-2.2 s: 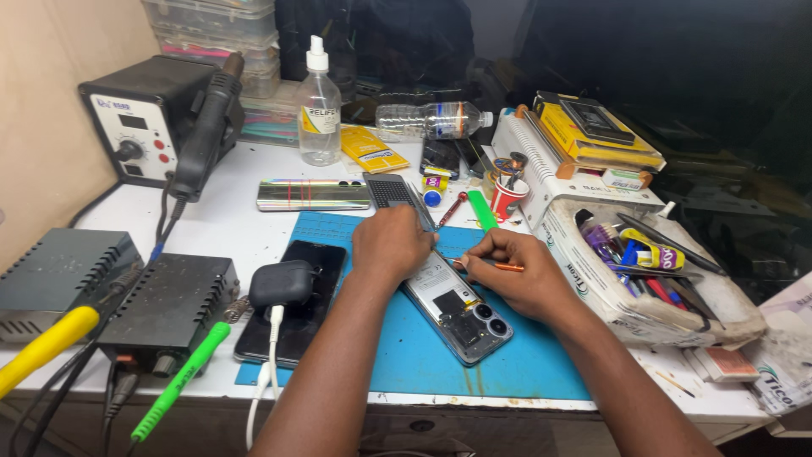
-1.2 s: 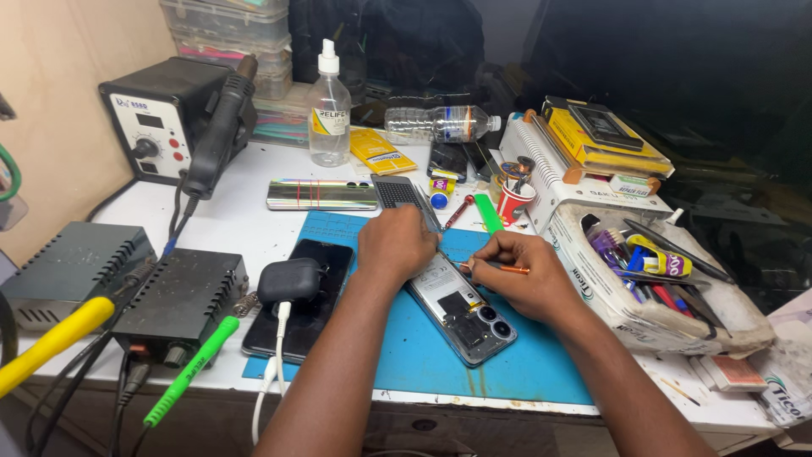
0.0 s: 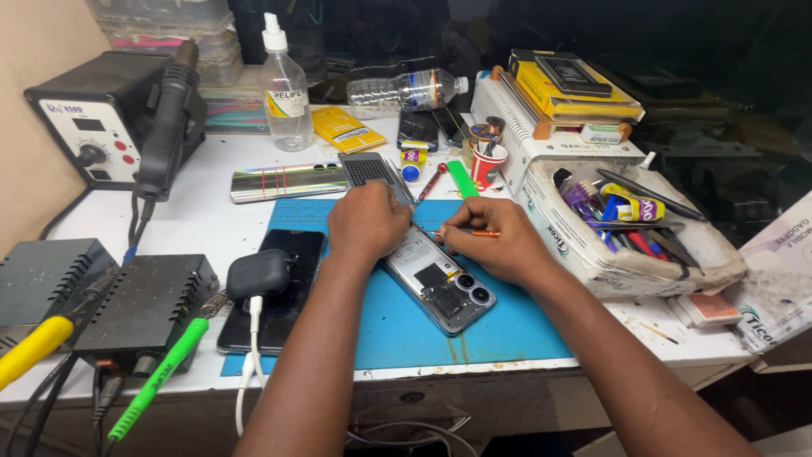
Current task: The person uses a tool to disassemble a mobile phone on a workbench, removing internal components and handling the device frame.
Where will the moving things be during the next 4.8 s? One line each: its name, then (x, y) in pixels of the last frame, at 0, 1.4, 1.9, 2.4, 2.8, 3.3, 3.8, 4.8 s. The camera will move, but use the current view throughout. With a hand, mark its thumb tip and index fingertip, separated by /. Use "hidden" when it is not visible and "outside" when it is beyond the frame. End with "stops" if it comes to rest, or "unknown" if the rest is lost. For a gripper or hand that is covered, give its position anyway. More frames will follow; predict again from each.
thin orange-handled blade tool: (469, 232) (461, 236) (458, 236) (452, 244) (450, 240) (465, 236) (465, 233) (456, 225)
right hand: (446, 234)/(451, 237) (438, 237)/(445, 234) (438, 237)/(445, 234) (435, 250)/(446, 245) (430, 244)/(439, 233) (441, 237)/(441, 235) (440, 234)/(445, 234) (433, 228)/(438, 226)

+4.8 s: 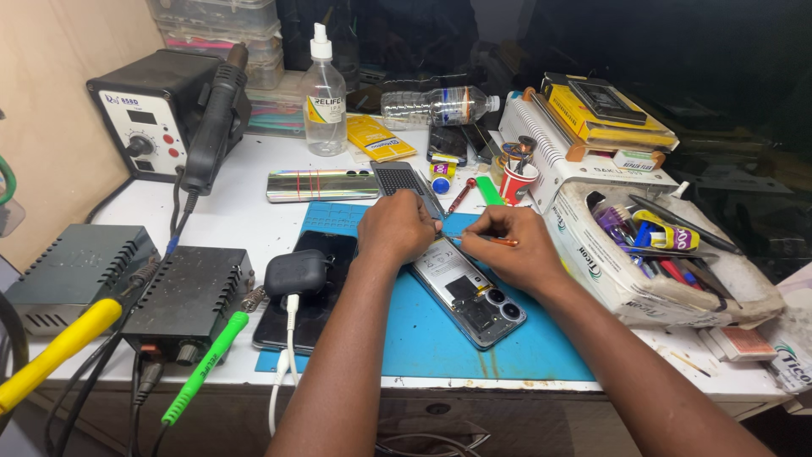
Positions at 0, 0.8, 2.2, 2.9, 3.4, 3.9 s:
thin orange-handled blade tool: (487, 240) (485, 235) (498, 228) (502, 239) (504, 250) (538, 300)
left hand: (440, 229)/(424, 232) (437, 226)/(422, 231) (447, 227)/(437, 228) (443, 194)/(423, 215) (453, 234)/(429, 232) (457, 259)/(428, 232)
right hand: (464, 242)/(469, 240) (465, 235)/(469, 238) (476, 218)/(474, 216) (482, 233)/(474, 215) (481, 251)/(481, 244) (512, 298)/(515, 289)

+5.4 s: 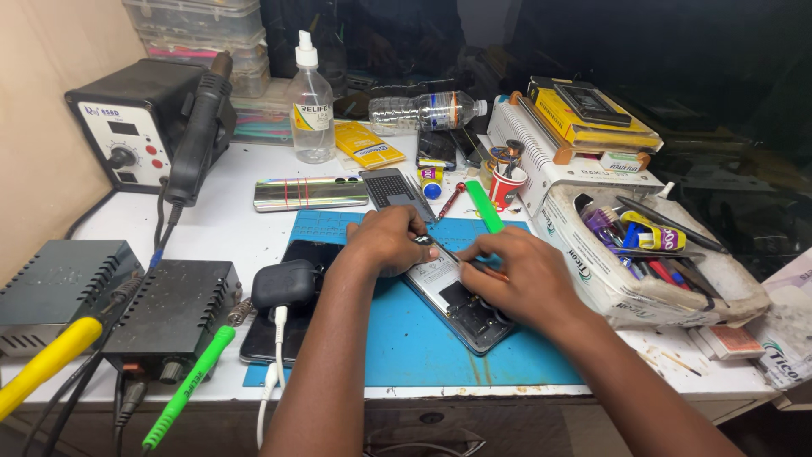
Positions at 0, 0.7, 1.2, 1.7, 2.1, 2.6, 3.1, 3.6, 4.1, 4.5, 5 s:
thin orange-handled blade tool: (481, 267) (517, 297) (515, 292) (524, 288) (519, 284) (516, 286) (515, 286) (506, 283) (524, 289) (511, 307) (514, 314)
left hand: (437, 260)/(420, 237) (435, 258)/(420, 235) (435, 258)/(421, 234) (435, 255)/(419, 234) (435, 256)/(419, 233) (432, 257)/(418, 236) (435, 256)/(419, 235) (433, 257)/(417, 235) (432, 257)/(416, 238) (420, 226)/(389, 229) (452, 214)/(414, 237)
right hand: (463, 273)/(469, 261) (497, 296)/(494, 286) (496, 293)/(492, 278) (498, 285)/(493, 275) (498, 285)/(494, 276) (493, 284)/(489, 273) (492, 286)/(488, 276) (488, 286)/(486, 275) (493, 278)/(486, 261) (469, 361)/(486, 285) (468, 367)/(484, 289)

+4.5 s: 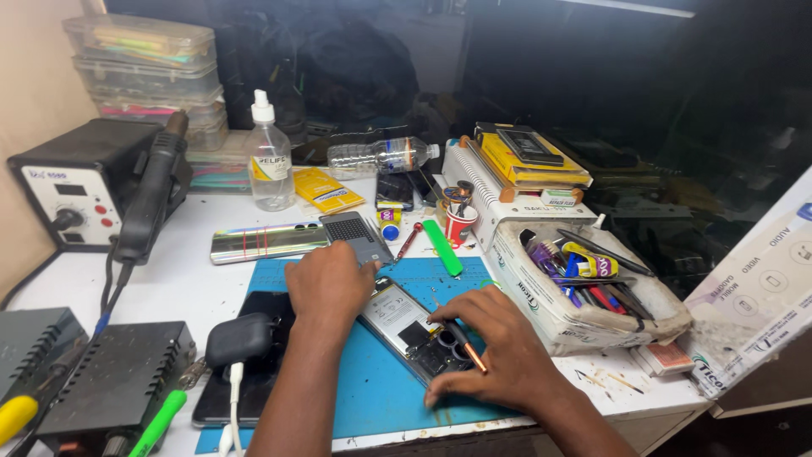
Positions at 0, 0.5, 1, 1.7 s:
opened smartphone with exposed battery: (410, 333) (419, 322) (397, 304) (389, 302)
thin orange-handled blade tool: (463, 344) (466, 350) (486, 311) hidden
left hand: (377, 267)/(347, 272) (406, 255)/(372, 278) (389, 249)/(388, 251) (382, 237)/(373, 251)
right hand: (426, 401)/(439, 324) (425, 408)/(437, 328) (459, 298)/(469, 285) (460, 312)/(464, 300)

